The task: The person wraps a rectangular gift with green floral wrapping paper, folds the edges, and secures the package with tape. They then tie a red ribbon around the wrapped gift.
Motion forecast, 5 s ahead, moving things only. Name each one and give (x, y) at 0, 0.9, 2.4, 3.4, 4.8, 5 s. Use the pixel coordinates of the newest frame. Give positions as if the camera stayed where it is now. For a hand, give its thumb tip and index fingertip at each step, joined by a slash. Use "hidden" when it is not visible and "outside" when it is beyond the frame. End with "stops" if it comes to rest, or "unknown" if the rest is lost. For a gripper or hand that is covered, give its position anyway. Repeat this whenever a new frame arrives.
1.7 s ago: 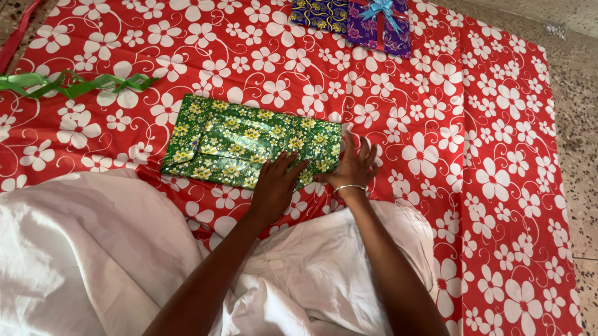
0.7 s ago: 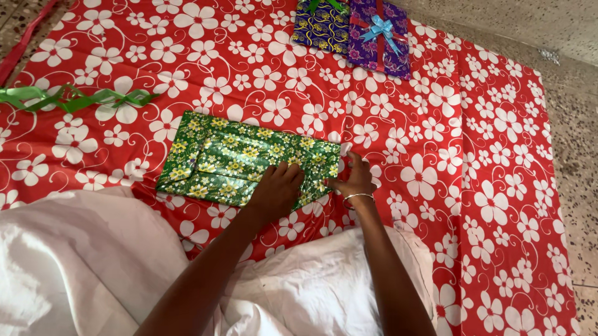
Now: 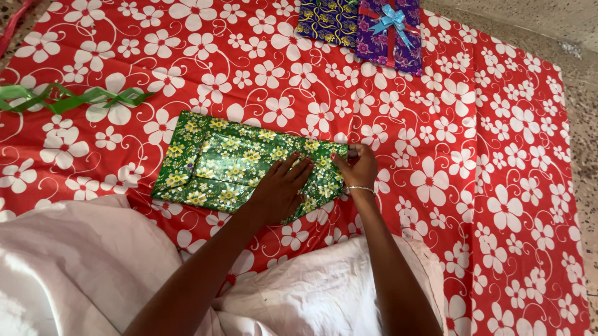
left hand: (304, 198)/(310, 164) (304, 202)/(306, 152) (301, 202)/(313, 160) (308, 206)/(317, 165) (312, 196)/(318, 173) (310, 192)/(316, 174)
right hand: (333, 157)/(349, 148) (328, 156)/(331, 145) (318, 172)/(320, 153) (312, 206)/(322, 182) (337, 199)/(363, 177) (337, 198)/(359, 176)

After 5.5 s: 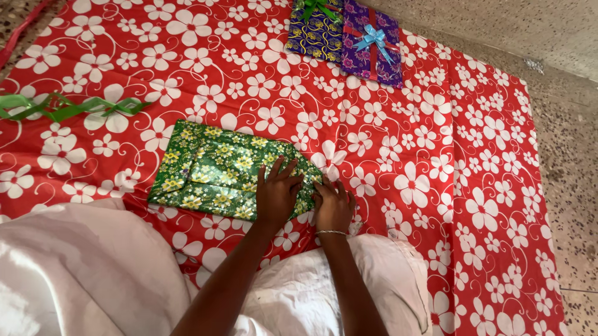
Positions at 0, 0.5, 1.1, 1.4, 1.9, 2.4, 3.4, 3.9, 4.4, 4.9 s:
left hand: (301, 186)/(303, 178) (298, 188)/(305, 184) (302, 193)/(316, 177) (304, 190)/(314, 184) (324, 177)/(312, 174) (330, 178)/(311, 172) (315, 173)/(310, 172) (315, 172)/(311, 171) stops
right hand: (318, 195)/(316, 183) (316, 197)/(334, 190) (317, 196)/(327, 194) (315, 196)/(325, 196) (316, 195)/(327, 196) (316, 196)/(326, 195) (313, 201)/(318, 194) (309, 201)/(312, 191) (307, 200)/(318, 193) (308, 203)/(312, 197)

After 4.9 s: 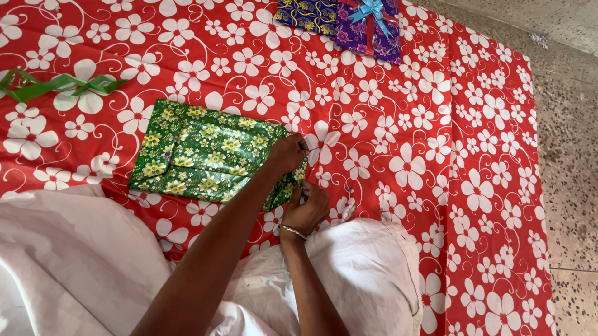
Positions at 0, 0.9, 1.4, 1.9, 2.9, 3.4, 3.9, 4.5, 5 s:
left hand: (306, 153)/(303, 150) (301, 151)/(305, 147) (301, 156)/(304, 155) (302, 164)/(305, 158) (300, 192)/(308, 152) (300, 170)/(307, 151) (292, 165)/(290, 160) (281, 165)/(275, 132) (218, 130)/(196, 100)
right hand: (298, 188)/(302, 182) (295, 189)/(298, 183) (294, 188)/(298, 183) (296, 200)/(299, 185) (301, 213)/(301, 190) (303, 190)/(309, 193) (293, 181)/(299, 181) (288, 183)/(293, 186) (293, 182)/(298, 184)

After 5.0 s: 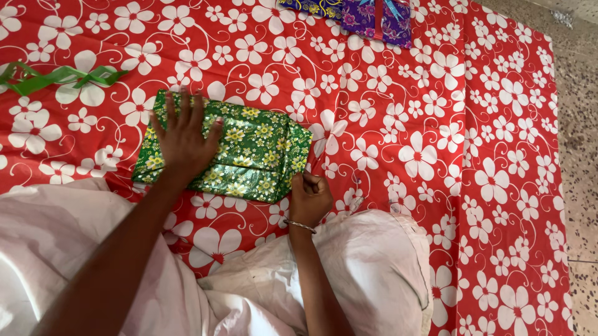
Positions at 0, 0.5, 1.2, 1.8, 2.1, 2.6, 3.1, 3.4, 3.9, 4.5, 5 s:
left hand: (222, 123)/(200, 94) (248, 144)/(241, 108) (279, 160)/(284, 132) (274, 153)/(276, 132) (269, 152)/(269, 143) (273, 144)/(271, 142) (273, 142)/(268, 138) (274, 140)/(271, 138) (280, 136)/(271, 130) (276, 133)/(269, 125) (276, 131)/(270, 128)
right hand: (298, 174)/(303, 176) (299, 174)/(302, 175) (294, 174)/(297, 176) (278, 171)/(282, 175) (276, 174)/(280, 176) (263, 173)/(267, 173) (254, 177)/(264, 165) (257, 174)/(271, 152) (256, 173)/(271, 153) (264, 185)/(272, 163) (273, 183)/(275, 164)

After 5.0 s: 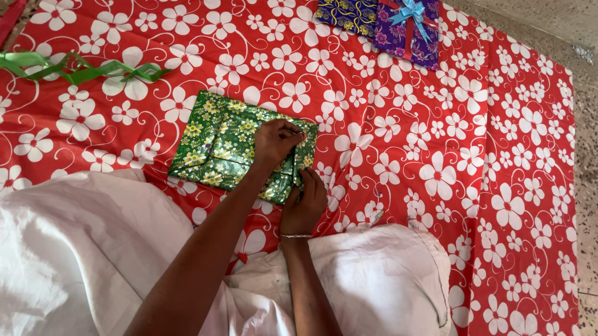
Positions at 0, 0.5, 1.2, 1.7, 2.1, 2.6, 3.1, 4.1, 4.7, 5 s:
left hand: (303, 137)/(297, 133) (303, 138)/(297, 135) (299, 136)/(292, 135) (283, 143)/(294, 125) (279, 144)/(292, 116) (295, 143)/(289, 126) (296, 145)/(290, 124) (292, 146)/(294, 139) (292, 174)/(300, 144) (293, 172)/(300, 138)
right hand: (299, 187)/(303, 169) (289, 184)/(289, 173) (283, 182)/(285, 159) (284, 180)/(292, 158) (283, 178)/(292, 157) (273, 174)/(294, 156) (281, 170)/(303, 151) (266, 190)/(286, 162) (292, 202)/(289, 182) (299, 172)/(305, 149)

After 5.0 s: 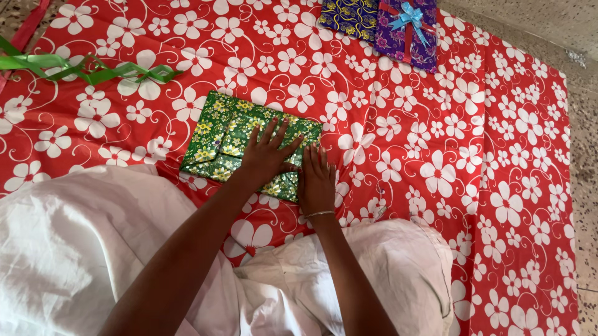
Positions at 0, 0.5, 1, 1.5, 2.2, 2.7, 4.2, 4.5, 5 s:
gift in green floral wrapping paper: (251, 147) (252, 148) (250, 147) (248, 147) (251, 147) (253, 147) (280, 145) stops
left hand: (296, 170)/(303, 137) (295, 169)/(301, 136) (292, 167)/(303, 132) (293, 168)/(299, 132) (288, 182)/(299, 133) (288, 187)/(276, 143) (264, 171)/(259, 167) (248, 173)/(251, 167) (260, 172)/(257, 167)
right hand: (302, 169)/(307, 147) (303, 152)/(314, 129) (302, 150)/(315, 128) (298, 167)/(312, 131) (309, 199)/(310, 132) (320, 179)/(313, 133) (316, 198)/(313, 193) (316, 197)/(314, 192) (307, 193)/(313, 193)

